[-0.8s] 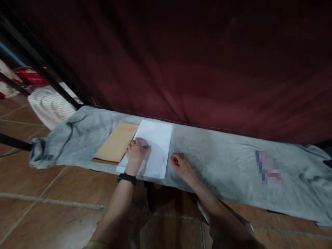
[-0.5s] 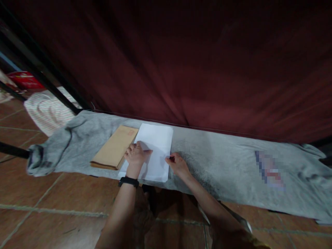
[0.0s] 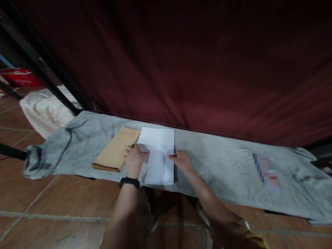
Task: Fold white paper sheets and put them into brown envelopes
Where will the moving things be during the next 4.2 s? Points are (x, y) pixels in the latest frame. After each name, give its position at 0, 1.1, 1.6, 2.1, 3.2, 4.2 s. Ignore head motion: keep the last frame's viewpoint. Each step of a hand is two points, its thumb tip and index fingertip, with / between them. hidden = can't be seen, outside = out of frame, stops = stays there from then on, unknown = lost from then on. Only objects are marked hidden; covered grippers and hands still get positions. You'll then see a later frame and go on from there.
white paper sheet: (156, 155) (176, 159) (188, 161) (199, 164) (218, 138) (204, 164)
left hand: (148, 153)/(138, 148) (122, 148)/(109, 152) (144, 142)/(139, 138) (178, 149)/(170, 147) (199, 145)/(194, 143) (185, 170)/(197, 166)
right hand: (169, 157)/(172, 158) (194, 160)/(194, 162) (206, 159)/(205, 158) (213, 159)/(210, 157) (237, 152)/(234, 148) (222, 182)/(215, 172)

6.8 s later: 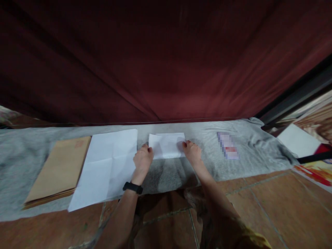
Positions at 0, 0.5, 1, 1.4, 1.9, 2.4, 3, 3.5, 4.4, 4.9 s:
left hand: (150, 149)/(148, 150) (150, 148)/(148, 149) (150, 147)/(148, 149) (151, 147)/(149, 148) (151, 147)/(149, 147) (154, 147)/(154, 141) (170, 155)/(171, 147) (168, 157)/(168, 146) (160, 157)/(155, 147) (158, 157)/(155, 147)
right hand: (184, 143)/(187, 145) (186, 145)/(187, 147) (186, 145)/(188, 146) (187, 144)/(189, 145) (186, 145)/(189, 144) (186, 146)/(187, 142) (185, 145)/(186, 142) (169, 152)/(168, 143) (185, 148)/(187, 141) (185, 149)/(184, 149)

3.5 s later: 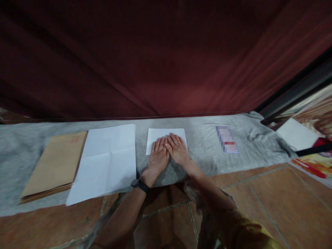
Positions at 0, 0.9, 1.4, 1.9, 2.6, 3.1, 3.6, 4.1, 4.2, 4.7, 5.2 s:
left hand: (167, 151)/(167, 141) (158, 152)/(154, 142) (157, 151)/(154, 142) (178, 163)/(177, 148) (171, 158)/(171, 146) (180, 156)/(182, 148) (165, 154)/(164, 143) (160, 152)/(155, 143) (159, 152)/(155, 143) (155, 153)/(150, 141) (151, 159)/(148, 145)
right hand: (167, 146)/(167, 137) (184, 142)/(186, 136) (183, 143)/(183, 143) unknown

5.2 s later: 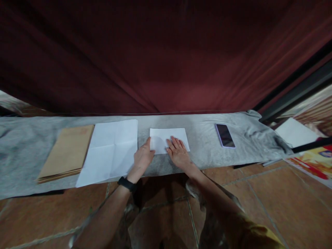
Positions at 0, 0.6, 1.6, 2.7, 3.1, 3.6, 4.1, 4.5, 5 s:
left hand: (152, 151)/(149, 139) (171, 151)/(168, 141) (158, 152)/(163, 144) (159, 153)/(172, 144) (157, 156)/(167, 150) (158, 148)/(157, 151) (156, 144)/(156, 145) (155, 144)/(152, 140) (154, 145)/(155, 142)
right hand: (168, 150)/(168, 141) (175, 149)/(173, 140) (186, 144)/(185, 142) (192, 145)/(188, 135) (186, 152)/(179, 149) (181, 144)/(180, 147) (181, 140)/(180, 141) stops

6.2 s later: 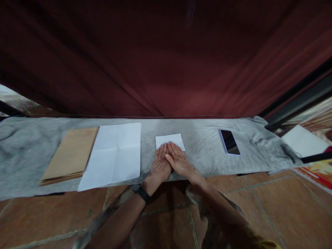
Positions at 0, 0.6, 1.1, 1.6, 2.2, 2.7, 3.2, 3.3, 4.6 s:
left hand: (168, 161)/(171, 147) (163, 160)/(159, 148) (169, 148)/(167, 138) (167, 150)/(168, 140) (162, 149)/(157, 140) (159, 148)/(154, 141) (162, 146)/(157, 140) (162, 145)/(157, 139) (162, 148)/(161, 149)
right hand: (166, 157)/(167, 146) (175, 158)/(180, 146) (179, 151)/(181, 144) (165, 146)/(165, 139) (174, 150)/(176, 140) (177, 149)/(179, 140) (169, 154)/(166, 143) (172, 152)/(166, 144) (166, 153)/(163, 145)

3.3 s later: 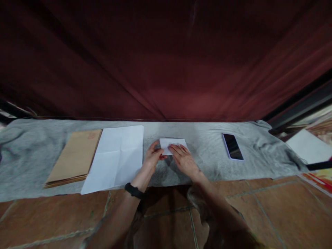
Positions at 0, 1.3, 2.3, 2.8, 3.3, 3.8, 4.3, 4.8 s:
left hand: (164, 149)/(159, 142) (164, 152)/(163, 153) (174, 155)/(170, 145) (170, 157)/(164, 146) (174, 161)/(164, 147) (172, 157)/(164, 144) (162, 147)/(163, 147) (162, 162)/(169, 160)
right hand: (174, 156)/(169, 148) (168, 157)/(166, 148) (178, 157)/(176, 146) (183, 155)/(188, 145) (187, 151)/(187, 147) (186, 149)/(185, 151) (189, 145)/(188, 145) (195, 154)/(186, 151)

